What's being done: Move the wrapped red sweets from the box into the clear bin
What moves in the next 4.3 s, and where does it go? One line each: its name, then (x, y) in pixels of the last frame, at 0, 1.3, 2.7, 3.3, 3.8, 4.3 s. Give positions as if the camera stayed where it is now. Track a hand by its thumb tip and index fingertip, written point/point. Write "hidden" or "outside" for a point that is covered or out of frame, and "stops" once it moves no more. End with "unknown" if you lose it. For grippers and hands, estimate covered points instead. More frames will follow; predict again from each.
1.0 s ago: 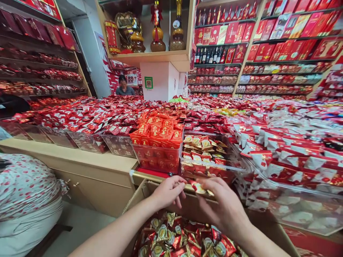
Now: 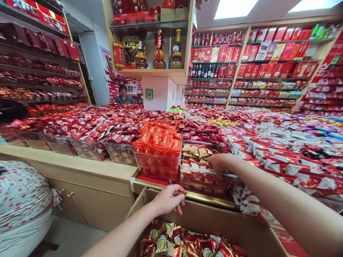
left hand: (185, 196)/(186, 196) (191, 229)/(199, 228) (194, 196)/(193, 192) (197, 199)/(191, 184) (183, 182)/(186, 181) (182, 191)/(182, 186)
right hand: (217, 170)/(213, 171) (192, 230)/(191, 223) (203, 200)/(205, 201) (197, 206)/(201, 203) (204, 200)/(209, 202) (189, 162)/(193, 162)

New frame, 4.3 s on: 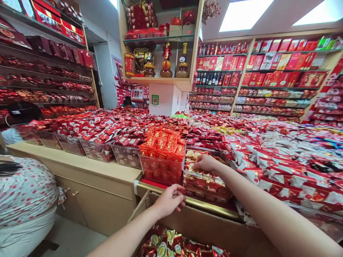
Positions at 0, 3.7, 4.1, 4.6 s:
red and gold wrapped sweet: hidden hidden (187, 223) (193, 200)
left hand: (185, 196)/(185, 191) (183, 249)/(183, 239) (191, 220)/(190, 217) (194, 202)/(192, 198)
right hand: (193, 167)/(197, 168) (189, 248)/(183, 238) (196, 220)/(194, 218) (197, 202)/(197, 205)

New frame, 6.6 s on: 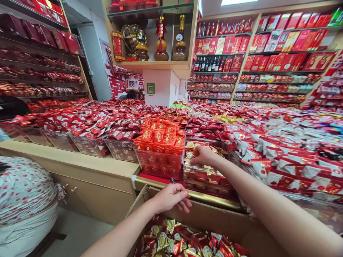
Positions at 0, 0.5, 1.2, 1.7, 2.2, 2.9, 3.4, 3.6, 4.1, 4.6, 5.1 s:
red and gold wrapped sweet: hidden hidden hidden hidden (202, 148) (186, 201) (186, 203) (185, 204) (185, 202) (201, 158) hidden
left hand: (189, 192)/(187, 198) (189, 192)/(187, 197) (188, 192)/(186, 197) (189, 192)/(187, 197) (184, 185)/(191, 196) (192, 202)/(192, 204) (192, 206)/(192, 208) (191, 207)/(191, 208) (191, 208)/(193, 211) (194, 220)/(196, 211) (191, 216)/(194, 212)
right hand: (192, 163)/(193, 157) (193, 162)/(191, 155) (193, 167)/(192, 157) (191, 167)/(189, 157) (198, 151)/(197, 152) (196, 166)/(192, 156) (193, 165)/(189, 157) (193, 162)/(192, 158) (191, 158)/(190, 160) (206, 156)/(204, 158) (194, 160)/(193, 161)

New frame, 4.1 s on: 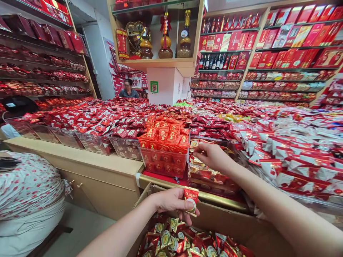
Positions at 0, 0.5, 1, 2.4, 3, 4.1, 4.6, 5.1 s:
red and gold wrapped sweet: (190, 201) (207, 157) hidden hidden hidden hidden hidden hidden
red and gold wrapped sweet: hidden hidden hidden hidden hidden hidden (209, 220) (214, 204)
red and gold wrapped sweet: hidden hidden hidden hidden hidden hidden (188, 227) (203, 230)
left hand: (196, 207)/(199, 210) (199, 219)/(201, 211) (196, 215)/(199, 211) (194, 219)/(199, 211) (195, 217)/(199, 210) unknown
right hand: (196, 157)/(195, 159) (213, 155)/(210, 156) (199, 159)/(198, 160) (213, 169)/(214, 170) (202, 160)/(198, 158) unknown

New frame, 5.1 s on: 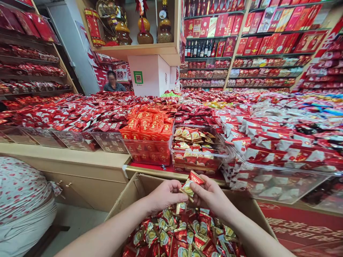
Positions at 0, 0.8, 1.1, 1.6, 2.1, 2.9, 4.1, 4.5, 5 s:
red and gold wrapped sweet: (191, 184) (187, 178) (198, 132) hidden hidden hidden hidden hidden hidden
red and gold wrapped sweet: (181, 207) (180, 200) (181, 200) (178, 197) (175, 187) (187, 184) (187, 193) hidden hidden
left hand: (190, 198)/(187, 196) (184, 188)/(181, 189) (183, 186)/(179, 189) (182, 184)/(178, 186) (173, 178)/(173, 174) (182, 178)/(190, 184) (184, 185)/(183, 178) (180, 182)/(181, 181) (183, 189)/(182, 187)
right hand: (191, 182)/(192, 186) (189, 186)/(199, 180) (198, 143)/(202, 140) (200, 149)/(199, 149) (185, 173)/(184, 169) (197, 179)/(196, 182) (194, 196)/(186, 193) (206, 140)/(202, 139) (208, 155)/(208, 152)

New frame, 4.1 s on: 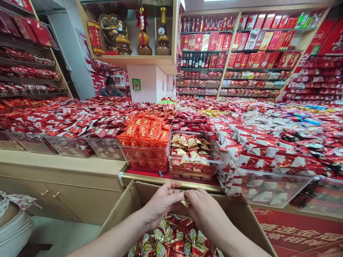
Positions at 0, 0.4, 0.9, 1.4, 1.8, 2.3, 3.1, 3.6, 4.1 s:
left hand: (182, 191)/(181, 185) (179, 189)/(179, 188) (181, 197)/(180, 195) (181, 199)/(181, 196) (182, 203)/(181, 201) (182, 206)/(183, 204) (182, 213)/(184, 210) (183, 217)/(185, 215) (183, 220)/(184, 217)
right hand: (192, 204)/(184, 200) (202, 147)/(199, 146) (205, 162)/(204, 159) (195, 155)/(193, 154) (179, 154)/(183, 153) (178, 153)/(178, 152) (178, 145)/(182, 150) (176, 157)/(180, 154) (175, 154)/(176, 151)

